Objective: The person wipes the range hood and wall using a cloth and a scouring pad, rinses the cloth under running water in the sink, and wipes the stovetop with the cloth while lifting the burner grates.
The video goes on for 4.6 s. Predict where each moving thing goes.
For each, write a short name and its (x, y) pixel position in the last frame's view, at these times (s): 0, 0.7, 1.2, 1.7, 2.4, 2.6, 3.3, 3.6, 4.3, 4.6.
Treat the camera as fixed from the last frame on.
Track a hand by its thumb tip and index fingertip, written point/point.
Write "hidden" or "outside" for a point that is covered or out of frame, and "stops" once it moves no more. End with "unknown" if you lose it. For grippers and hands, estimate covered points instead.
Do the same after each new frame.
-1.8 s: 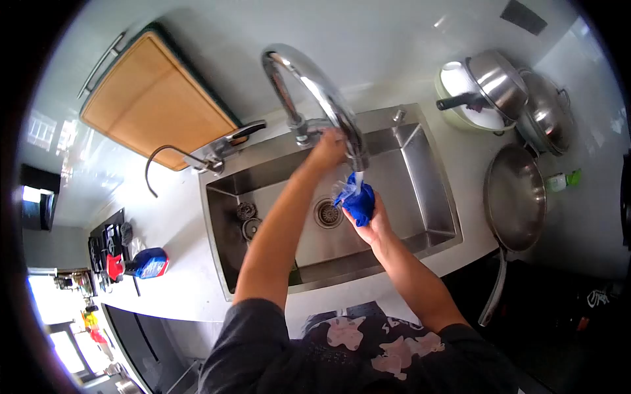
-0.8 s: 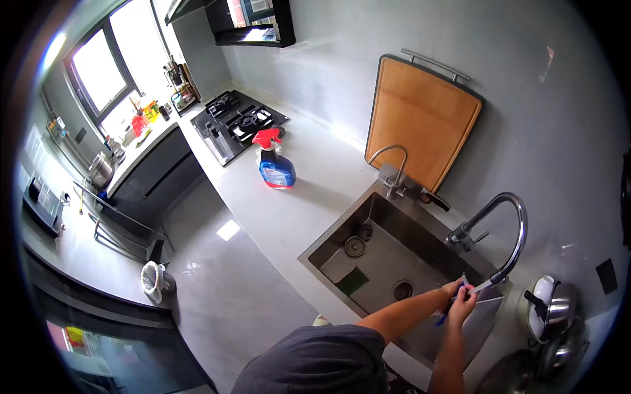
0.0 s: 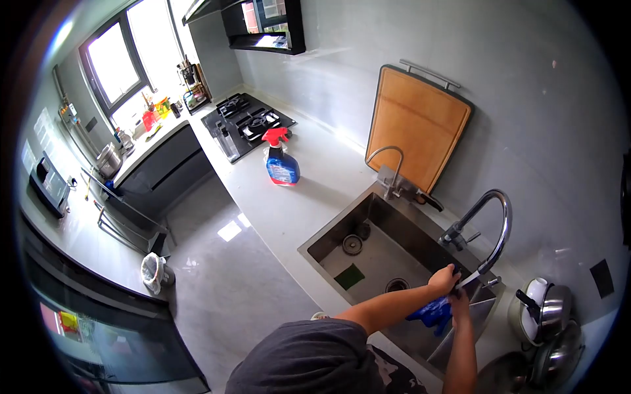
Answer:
blue cloth: (434, 311) (447, 293) (446, 284) (441, 290) (448, 299) (431, 288) (444, 295) (440, 293) (446, 285) (442, 293)
left hand: (461, 276)/(452, 273) (462, 277)/(462, 288) (457, 276)/(449, 280) (448, 282)/(434, 276) (456, 291)/(459, 287) (460, 286)/(462, 281) (450, 276)/(447, 282) (449, 277)/(450, 285) (445, 278)/(448, 285) (438, 298)/(442, 275)
right hand: (448, 299)/(453, 287) (446, 289)/(453, 286) (447, 283)/(448, 280) (452, 277)/(451, 279) (460, 302)/(472, 286) (454, 288)/(461, 279) (454, 276)/(456, 275) (452, 278)/(456, 277) (449, 285)/(458, 282) (454, 288)/(452, 290)

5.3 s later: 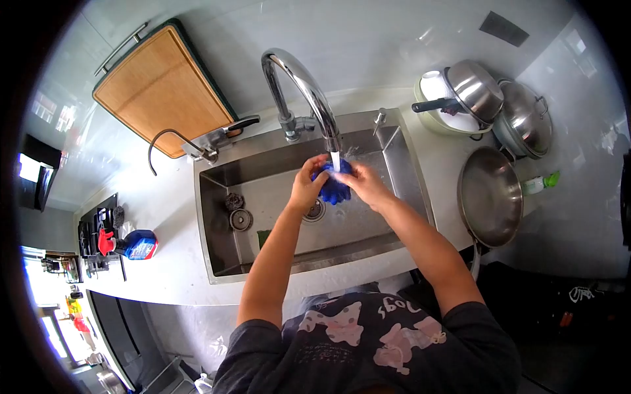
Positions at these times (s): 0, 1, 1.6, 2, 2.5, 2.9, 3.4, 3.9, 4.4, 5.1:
blue cloth: (334, 184) (328, 181) (342, 195) (336, 192) (342, 193) (342, 193) (340, 193) (334, 195) (339, 193) (332, 195)
left hand: (327, 172)/(325, 158) (327, 178)/(342, 169) (328, 174)/(335, 177) (318, 175)/(328, 176) (334, 191)/(331, 180) (329, 181)/(327, 165) (334, 186)/(338, 176) (318, 175)/(343, 179) (329, 180)/(341, 183) (329, 179)/(340, 183)
right hand: (337, 183)/(334, 173) (320, 186)/(330, 169) (341, 167)/(355, 162) (346, 185)/(349, 188) (341, 174)/(343, 174) (338, 180)/(337, 185) (343, 192)/(346, 170) (335, 193)/(339, 190) (334, 181)/(341, 173) (331, 185)/(338, 178)

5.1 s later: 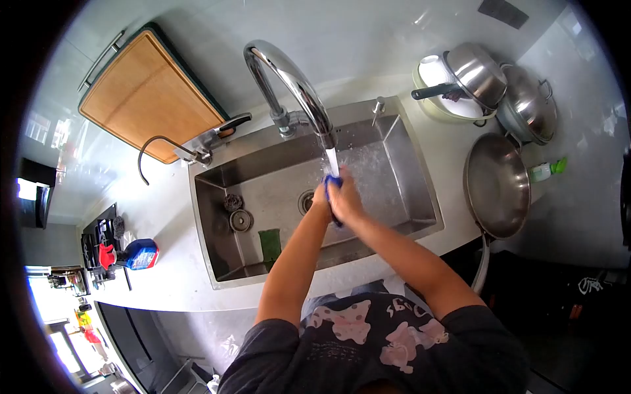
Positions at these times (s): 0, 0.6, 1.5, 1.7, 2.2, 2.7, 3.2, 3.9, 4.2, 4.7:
blue cloth: (332, 192) (339, 189) (333, 188) (329, 179) (336, 178) (335, 188) (339, 190) (343, 190) (346, 187) (338, 184)
left hand: (328, 175)/(340, 179) (333, 176)/(337, 186) (323, 165)/(341, 168) (326, 171)/(335, 165) (330, 173)/(346, 173) (329, 178)/(336, 177) (337, 182)/(332, 188) (332, 198)/(330, 194) (323, 184)/(324, 176) (315, 183)/(341, 184)
right hand: (329, 182)/(337, 174) (337, 196)/(337, 187) (323, 208)/(334, 196) (321, 180)/(332, 170) (326, 175)/(336, 174) (332, 176)/(339, 167) (339, 200)/(345, 181) (344, 167)/(339, 168) (367, 181)/(368, 163) (337, 177)/(339, 171)

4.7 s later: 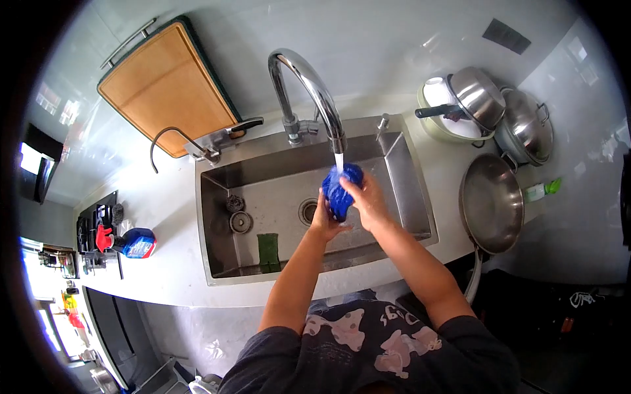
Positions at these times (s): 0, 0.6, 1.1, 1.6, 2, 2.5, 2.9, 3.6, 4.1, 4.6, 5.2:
blue cloth: (341, 191) (336, 187) (341, 198) (333, 190) (344, 177) (345, 193) (343, 213) (344, 200) (338, 191) (348, 197) (330, 199)
left hand: (319, 189)/(343, 193) (332, 177)/(347, 178) (332, 200)/(325, 191) (325, 127)/(321, 113) (322, 124)/(319, 108) (331, 207)/(332, 178) (324, 212)/(336, 187) (337, 206)/(338, 194) (334, 210)/(330, 175) (333, 194)/(348, 183) (331, 205)/(327, 187)
right hand: (342, 182)/(344, 177) (330, 185)/(343, 173) (341, 188)/(343, 190) (339, 182)/(335, 180) (348, 175)/(343, 173) (370, 176)/(357, 180) (358, 196)/(319, 207) (341, 226)/(340, 204) (345, 201)/(344, 183) (339, 219)/(346, 216) (340, 198)/(335, 186)

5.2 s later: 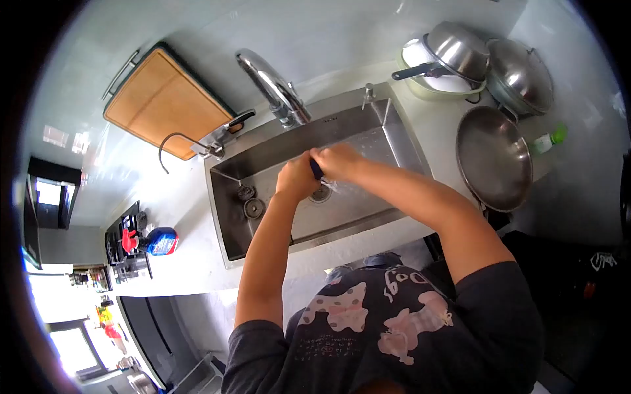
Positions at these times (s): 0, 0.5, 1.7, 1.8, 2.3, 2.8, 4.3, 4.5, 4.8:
blue cloth: (315, 168) (329, 167) (145, 324) (134, 321) (113, 315) (102, 294) (126, 282) (114, 279) (119, 281)
left hand: (316, 174)/(311, 158) (323, 188)/(305, 161) (141, 327)/(137, 320) (131, 324)/(129, 318) (106, 316)/(105, 313) (105, 298)/(103, 292) (114, 296)/(116, 294) stops
right hand: (324, 167)/(318, 156) (329, 181)/(333, 162) (145, 316)/(143, 314) (132, 312)/(132, 311) (118, 312)/(115, 308) (98, 287)/(98, 286) (128, 288)/(127, 285) (116, 287)/(115, 283) (120, 291)/(119, 289)

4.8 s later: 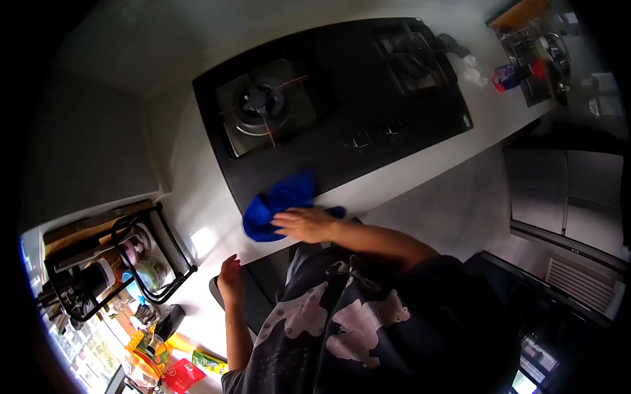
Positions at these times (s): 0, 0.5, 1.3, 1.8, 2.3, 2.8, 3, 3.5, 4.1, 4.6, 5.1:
blue cloth: (278, 204) (466, 136) (340, 99) (301, 31) (336, 88) (340, 154) (381, 163) (349, 100) (361, 116) (407, 123) (376, 138)
left hand: (234, 266)/(235, 256) (254, 242)/(255, 233) (253, 249)/(255, 241) (250, 257)/(253, 251) (251, 245)/(255, 240) (240, 246)/(244, 241) (236, 249)/(241, 242) (236, 247)/(241, 243) (245, 246)/(248, 240) (252, 246)/(256, 241) (245, 233)/(251, 226)
right hand: (292, 234)/(280, 230) (463, 154)/(458, 144) (341, 132)/(341, 108) (307, 53)/(299, 35) (342, 123)/(330, 101) (351, 186)/(340, 172) (395, 183)/(388, 169) (360, 115)/(348, 101) (388, 111)/(374, 117) (402, 151)/(407, 134) (384, 165)/(379, 138)

